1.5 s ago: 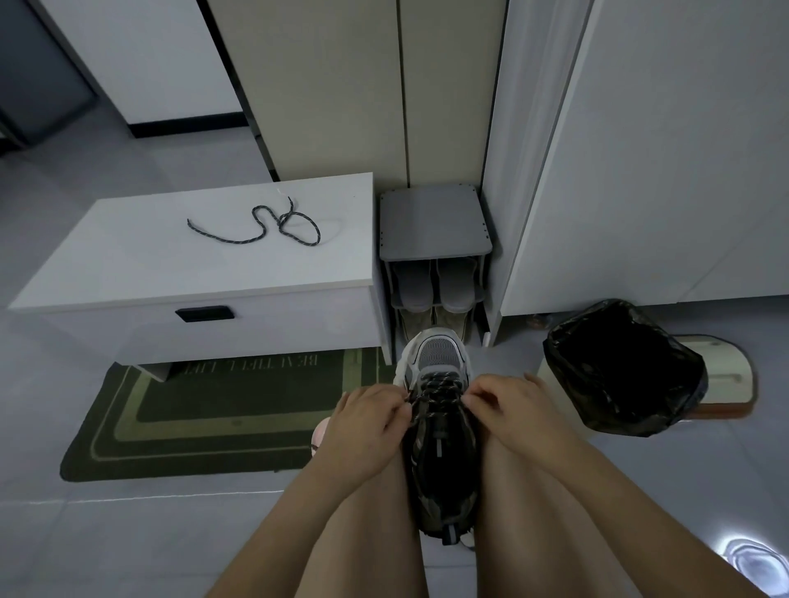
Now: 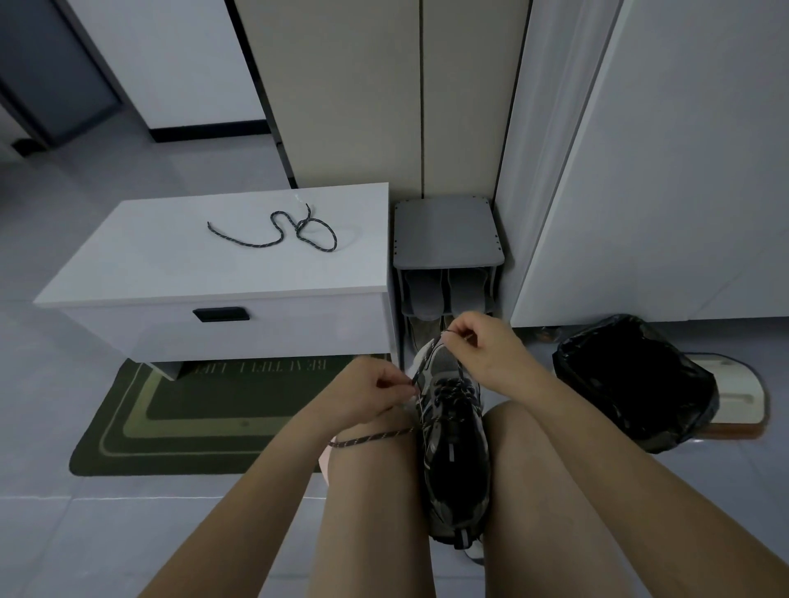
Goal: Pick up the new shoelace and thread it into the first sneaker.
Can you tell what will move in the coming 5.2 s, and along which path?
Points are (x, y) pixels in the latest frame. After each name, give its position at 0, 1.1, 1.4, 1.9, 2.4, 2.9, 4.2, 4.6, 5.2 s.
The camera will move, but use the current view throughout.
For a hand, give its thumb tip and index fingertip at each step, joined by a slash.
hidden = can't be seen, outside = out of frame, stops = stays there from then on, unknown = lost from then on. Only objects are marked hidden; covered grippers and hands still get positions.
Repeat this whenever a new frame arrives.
dark speckled shoelace: (432, 376) (437, 388) (438, 391) (440, 393) (453, 393) (472, 397) (482, 405) (458, 399) (460, 400)
left hand: (411, 387)/(413, 392) (419, 394)/(415, 388) (426, 399)/(421, 389) (436, 408)/(429, 401) (452, 432)/(433, 413) (449, 429)/(432, 426) (446, 444)/(432, 443) (429, 405)/(428, 397) (472, 429)/(475, 419)
right hand: (441, 331)/(445, 341) (453, 419)/(450, 417) (442, 415)/(438, 410) (440, 412)/(436, 407) (473, 409)/(475, 414) (577, 355)/(577, 359) (526, 374)/(523, 368) (494, 424)/(496, 425) (489, 419)/(489, 426)

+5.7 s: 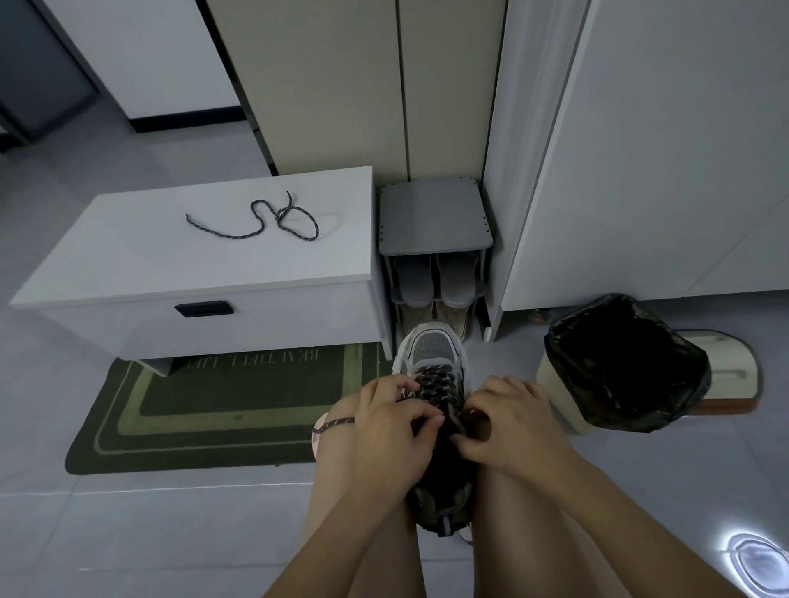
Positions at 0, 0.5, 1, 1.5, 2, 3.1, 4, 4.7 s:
dark speckled shoelace: (436, 390) (417, 407) (436, 394) (438, 392) (433, 393) (435, 393) (432, 390) (418, 372)
left hand: (441, 411)/(442, 409) (345, 439)/(354, 438) (418, 428)/(414, 410) (446, 434)/(441, 441) (421, 446)/(413, 446) (428, 429)/(417, 429) (394, 400)/(400, 396) (400, 397)/(399, 404)
right hand: (452, 438)/(468, 421) (456, 437)/(465, 414) (460, 410)/(464, 412) (452, 428)/(467, 416) (450, 421)/(463, 420) (454, 400)/(460, 398) (463, 362)/(461, 363) (413, 338)/(413, 341)

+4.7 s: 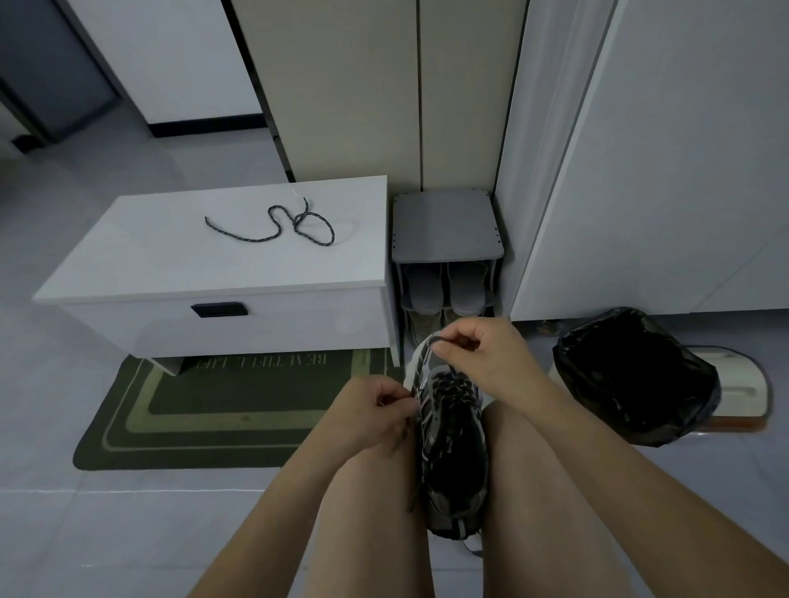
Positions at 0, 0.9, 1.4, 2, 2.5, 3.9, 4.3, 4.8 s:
dark speckled shoelace: (434, 376) (432, 386) (435, 388) (448, 393) (456, 401) (447, 398) (451, 401) (452, 405)
left hand: (415, 400)/(414, 407) (419, 412)/(417, 414) (429, 412)/(423, 415) (443, 426)/(421, 410) (438, 430)/(423, 408) (431, 431)/(428, 413) (432, 430)/(427, 416) (441, 437)/(424, 425)
right hand: (430, 342)/(430, 346) (447, 419)/(450, 417) (441, 424)/(440, 417) (463, 422)/(473, 426) (477, 416)/(490, 402) (459, 436)/(467, 448) (463, 431)/(484, 428) (465, 432)/(475, 419)

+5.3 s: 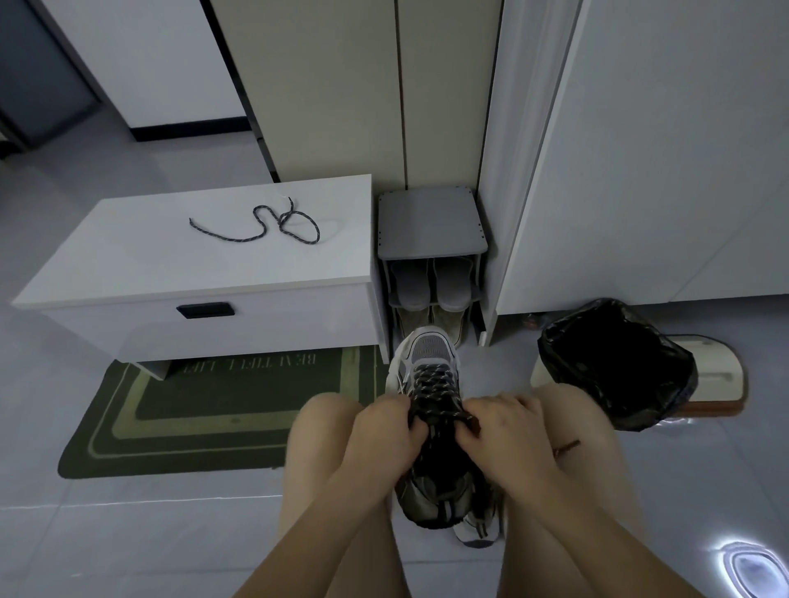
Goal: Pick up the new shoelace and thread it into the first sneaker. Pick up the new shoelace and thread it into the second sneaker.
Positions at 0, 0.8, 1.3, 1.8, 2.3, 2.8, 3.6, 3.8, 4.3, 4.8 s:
gray and black sneaker: (434, 427) (417, 463) (416, 469) (431, 532) stops
dark speckled shoelace: (433, 392) (415, 454) (414, 461) (414, 429) hidden hidden hidden hidden hidden hidden
gray and black sneaker: (478, 524) (464, 459) (468, 480) (466, 449) (446, 418) stops
dark speckled shoelace: (265, 224) (265, 224) (265, 224) (265, 224) (265, 224) (265, 224) (265, 224) (265, 224) (291, 218) (360, 252)
left hand: (416, 414)/(408, 422) (401, 472)/(402, 480) (405, 480)/(404, 487) (454, 441)/(441, 453) (418, 422)/(408, 446) (411, 427)/(377, 440) (324, 276)/(312, 271) (303, 247)/(300, 244) (353, 237)/(357, 250) (287, 250)/(290, 264)
right hand: (458, 433)/(474, 440) (477, 483)/(490, 498) (479, 476)/(488, 488) (481, 442)/(487, 453) (478, 426)/(505, 449) (472, 430)/(503, 448) (381, 274)/(382, 267) (343, 244)/(349, 238) (367, 239)/(358, 210) (452, 236)/(457, 239)

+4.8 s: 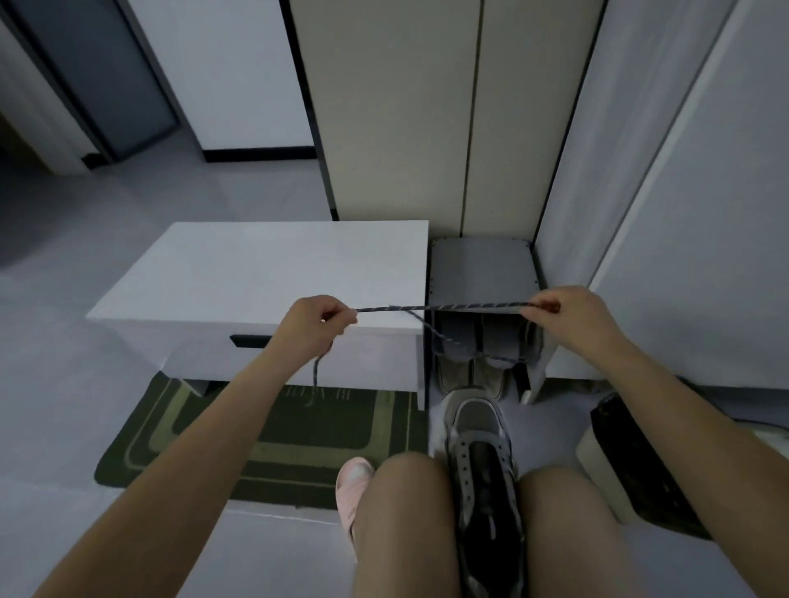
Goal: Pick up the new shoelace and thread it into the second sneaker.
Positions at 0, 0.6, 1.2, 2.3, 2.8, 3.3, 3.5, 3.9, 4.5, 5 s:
gray and black sneaker: (485, 496) (485, 496) (485, 496) (486, 504) (481, 511) (476, 505) (478, 508) (482, 510) stops
dark speckled shoelace: (419, 309) (489, 378) (488, 421) (503, 437) (491, 435) (421, 429) (412, 440) (476, 441) (436, 432) (463, 437)
left hand: (352, 307)/(352, 320) (480, 374)/(474, 392) (502, 428)/(489, 437) (499, 459)/(507, 453) (478, 446)/(478, 434) (332, 412)/(330, 413) (333, 446)/(337, 452) (459, 432)/(456, 427) (325, 415)/(332, 416) (309, 441)/(317, 446)
right hand: (520, 307)/(525, 310) (503, 385)/(505, 395) (492, 444)/(486, 435) (509, 433)/(504, 433) (496, 432)/(503, 442) (493, 443)/(495, 445) (492, 447)/(497, 450) (500, 447)/(500, 445) (529, 428)/(531, 435) (589, 397)/(582, 408)

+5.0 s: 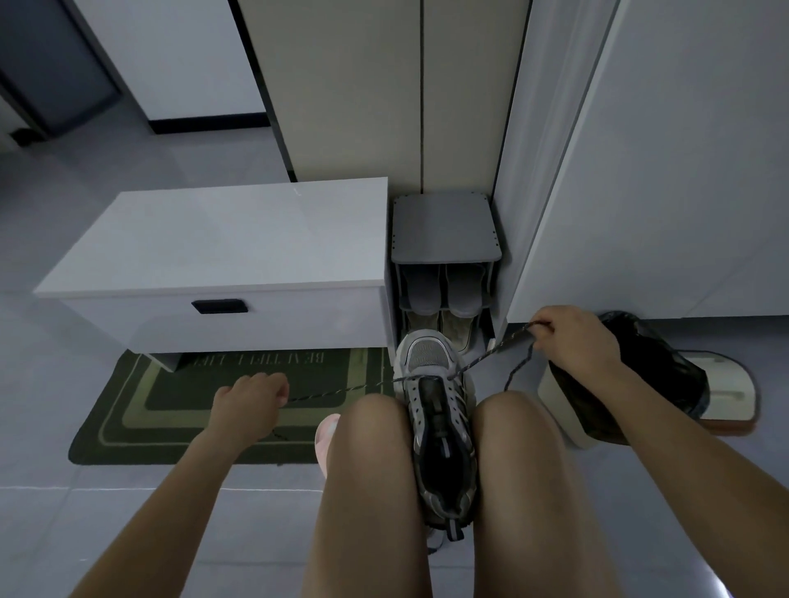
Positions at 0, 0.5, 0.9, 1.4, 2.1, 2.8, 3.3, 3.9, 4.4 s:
dark speckled shoelace: (425, 375) (458, 370) (471, 299) (461, 223) (384, 338) (391, 368) (403, 362) (405, 353) (412, 359)
left hand: (277, 389)/(284, 393) (311, 394)/(313, 393) (459, 234)/(458, 226) (374, 320)/(390, 327) (312, 381)/(335, 370) (353, 354)/(360, 353) (400, 367)/(401, 363) (405, 362)/(409, 355) (412, 373)/(407, 362)
right hand: (535, 324)/(529, 334) (520, 279)/(507, 276) (458, 197)/(446, 196) (483, 186)/(471, 183) (407, 313)/(400, 312) (423, 352)/(417, 339) (418, 381)/(416, 381) (426, 383)/(428, 377) (425, 383)/(429, 379)

